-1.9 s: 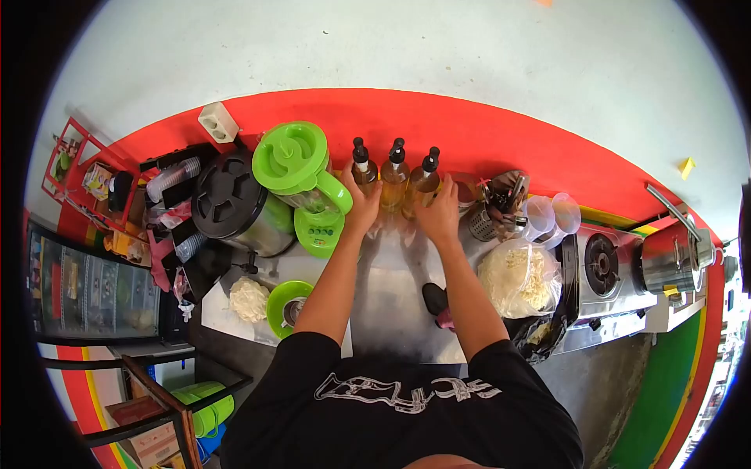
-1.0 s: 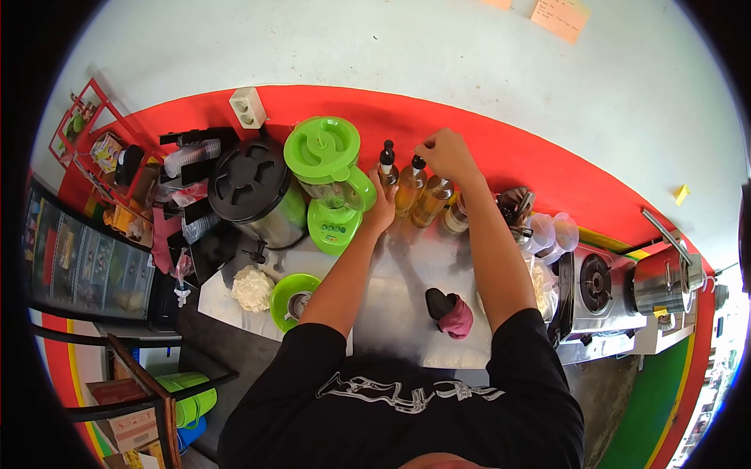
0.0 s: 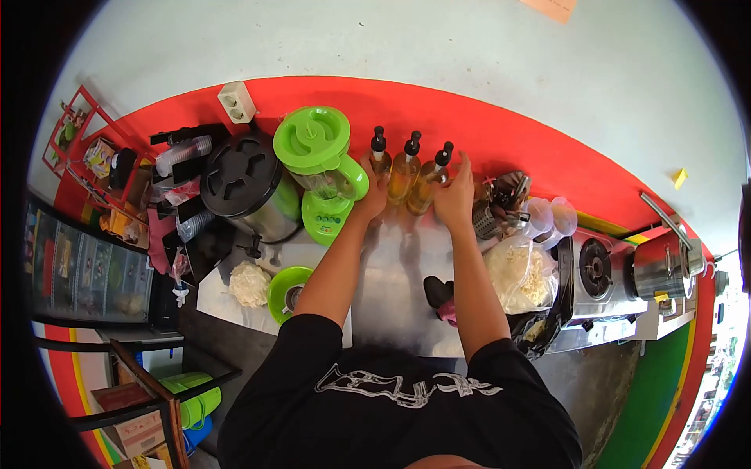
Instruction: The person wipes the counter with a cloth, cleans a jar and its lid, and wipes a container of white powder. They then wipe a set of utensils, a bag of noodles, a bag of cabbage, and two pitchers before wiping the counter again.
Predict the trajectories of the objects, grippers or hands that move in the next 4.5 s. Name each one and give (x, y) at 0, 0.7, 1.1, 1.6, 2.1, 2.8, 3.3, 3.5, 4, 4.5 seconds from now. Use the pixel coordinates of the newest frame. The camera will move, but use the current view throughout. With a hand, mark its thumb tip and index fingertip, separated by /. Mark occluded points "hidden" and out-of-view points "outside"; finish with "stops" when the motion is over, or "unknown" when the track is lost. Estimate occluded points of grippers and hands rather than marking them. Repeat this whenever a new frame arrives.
clear jar of dark brown powder: (465, 189) (465, 189) (465, 193) (469, 191) (461, 203) (411, 263) (415, 253) (420, 248) stops
clear jar of white powder: hidden hidden (455, 209) (456, 212) (446, 226) hidden hidden hidden hidden hidden
pink and black cloth: (441, 300) (441, 300) (441, 300) (441, 300) (441, 300) (440, 293) (444, 229) (443, 198) (449, 210) (443, 202)
left hand: (389, 175)/(374, 151) (389, 173)/(369, 146) (397, 217)/(378, 196) (451, 209)/(439, 198) (434, 218)/(430, 212) (415, 272)/(402, 235) stops
right hand: (439, 179)/(462, 152) (426, 180)/(447, 159) (453, 214)/(475, 198) (450, 221)/(476, 207) (455, 237)/(469, 215) (439, 315)/(442, 287) (435, 246)/(442, 228) (435, 207)/(444, 193) (441, 224)/(452, 208) (438, 216)/(444, 202)

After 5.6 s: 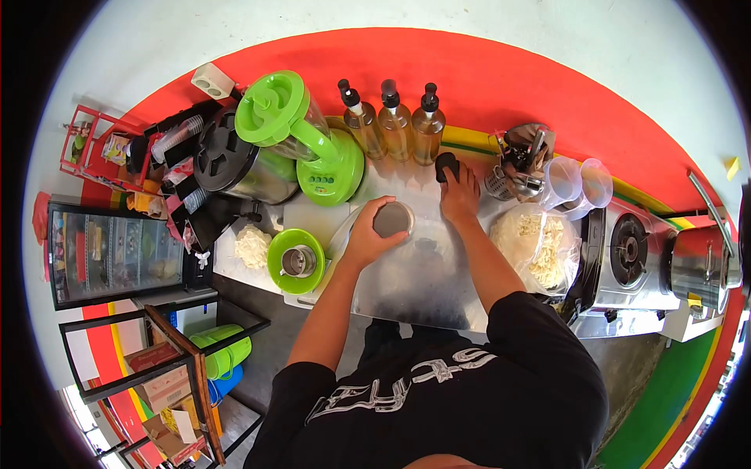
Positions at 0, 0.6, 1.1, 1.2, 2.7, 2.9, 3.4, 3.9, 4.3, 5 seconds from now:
clear jar of dark brown powder: (392, 220) (392, 221) (393, 221) (391, 221) (394, 228) (391, 226) (406, 263) (401, 277) (420, 340) (458, 371)
pink and black cloth: (447, 168) (454, 189) (458, 175) (451, 188) (429, 244) (449, 272) (427, 305) (421, 303) (456, 271) (473, 280)
left hand: (406, 235)/(393, 201) (404, 236)/(392, 200) (405, 235)/(392, 200) (404, 235)/(391, 200) (408, 246)/(389, 201) (405, 246)/(386, 201) (411, 285)/(407, 227) (414, 311)/(424, 251) (446, 373)/(419, 269) (471, 396)/(473, 343)
right hand: (443, 184)/(444, 166) (443, 210)/(452, 190) (441, 187)/(466, 173) (434, 205)/(457, 187) (436, 267)/(430, 245) (452, 298)/(447, 276) (427, 325)/(428, 311) (386, 352)/(410, 326) (414, 314)/(447, 278) (476, 337)/(477, 290)

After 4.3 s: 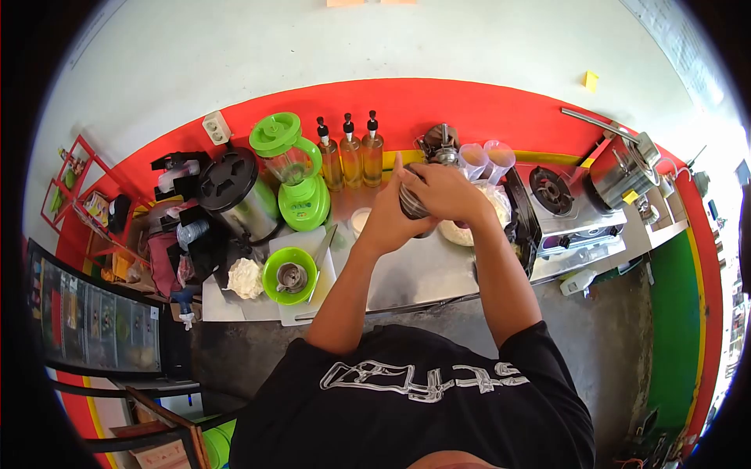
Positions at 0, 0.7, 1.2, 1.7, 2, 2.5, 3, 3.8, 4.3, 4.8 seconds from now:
clear jar of dark brown powder: (413, 200) (446, 211) (416, 215) (411, 216) (429, 214) (451, 197) (482, 205) (467, 193) (447, 178) hidden
pink and black cloth: (418, 178) (433, 174) (415, 202) (430, 205) (443, 205) (460, 232) (496, 230) (472, 234) (472, 221) (450, 199)
left hand: (440, 218)/(397, 153) (467, 233)/(443, 184) (441, 236)/(398, 160) (436, 236)/(406, 166) (453, 234)/(432, 173) (469, 217)/(441, 166) (502, 229)/(472, 172) (489, 217)/(455, 165) (441, 169)/(426, 152) (430, 194)/(432, 175)
right hand: (403, 178)/(414, 177) (442, 179)/(430, 163) (402, 223)/(426, 180) (422, 197)/(416, 187) (420, 193)/(432, 175) (476, 185)/(453, 177) (511, 194)/(486, 180) (498, 196)/(475, 182) (472, 219)/(504, 183) (431, 221)/(440, 183)

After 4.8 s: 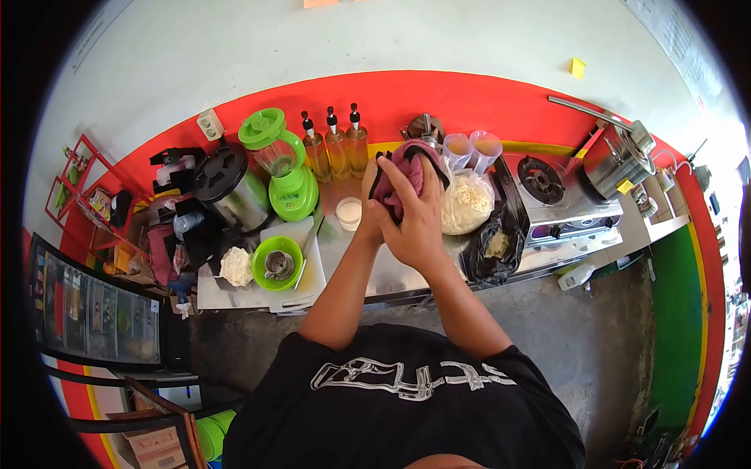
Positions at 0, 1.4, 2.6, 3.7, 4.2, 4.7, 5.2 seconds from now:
clear jar of dark brown powder: hidden (437, 182) (419, 198) (441, 208) (401, 204) (394, 225) (396, 229)
pink and black cloth: (406, 176) (462, 176) (415, 165) (475, 214) (430, 226) (396, 200) (401, 200)
left hand: (396, 176)/(399, 159) (447, 209)/(424, 151) (433, 206)/(390, 153) (471, 226)/(438, 193) (421, 219)/(393, 192) (402, 233)/(384, 201) (393, 239)/(389, 204)
right hand: (389, 198)/(393, 161) (445, 172)/(461, 161) (408, 165)/(390, 163) (468, 201)/(449, 195) (429, 204)/(415, 210) (393, 210)/(395, 193) (396, 207)/(401, 194)

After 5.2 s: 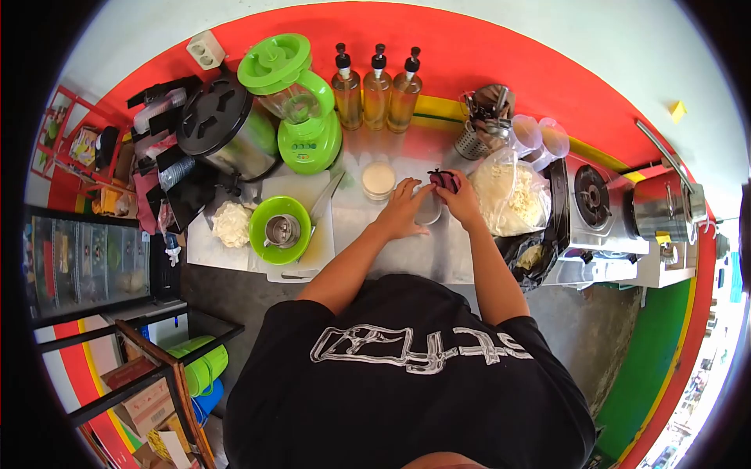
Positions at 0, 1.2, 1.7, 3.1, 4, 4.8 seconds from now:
clear jar of dark brown powder: (428, 208) (417, 219) stops
clear jar of white powder: (378, 181) (431, 173) (445, 197) (324, 246) (219, 297) hidden
pink and black cloth: (445, 181) (463, 151) (473, 182) (316, 200) (230, 260) (201, 330)
left hand: (424, 228)/(431, 186) (452, 188)/(433, 140) (477, 222)/(434, 162) (364, 264)/(275, 203) (248, 300)/(185, 304) (197, 332)/(187, 296)
right hand: (437, 189)/(445, 172) (462, 153)/(465, 128) (467, 173)/(439, 157) (326, 224)/(309, 189) (212, 290)/(210, 252) (224, 354)/(200, 344)

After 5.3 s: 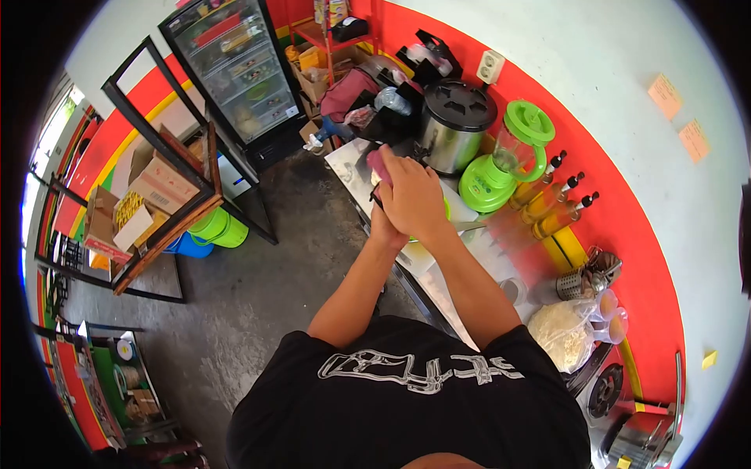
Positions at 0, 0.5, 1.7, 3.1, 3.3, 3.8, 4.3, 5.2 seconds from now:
clear jar of white powder: hidden (425, 218) (434, 130) (503, 209) (518, 219) (432, 189) (390, 210) (470, 282)
pink and black cloth: (380, 168) (407, 176) (481, 122) (534, 216) (550, 227) (471, 196) (433, 207) (442, 262)
left hand: (387, 184)/(401, 166) (405, 176)/(426, 166) (461, 150)/(434, 100) (520, 245)/(503, 166) (529, 257)/(516, 173) (456, 206)/(425, 149) (424, 228)/(385, 170) (474, 298)/(458, 249)
right hand: (388, 183)/(388, 146) (411, 174)/(415, 170) (485, 149)/(481, 126) (538, 202)/(523, 177) (552, 213)/(531, 184) (481, 183)/(468, 156) (438, 199)/(422, 162) (438, 271)/(447, 228)

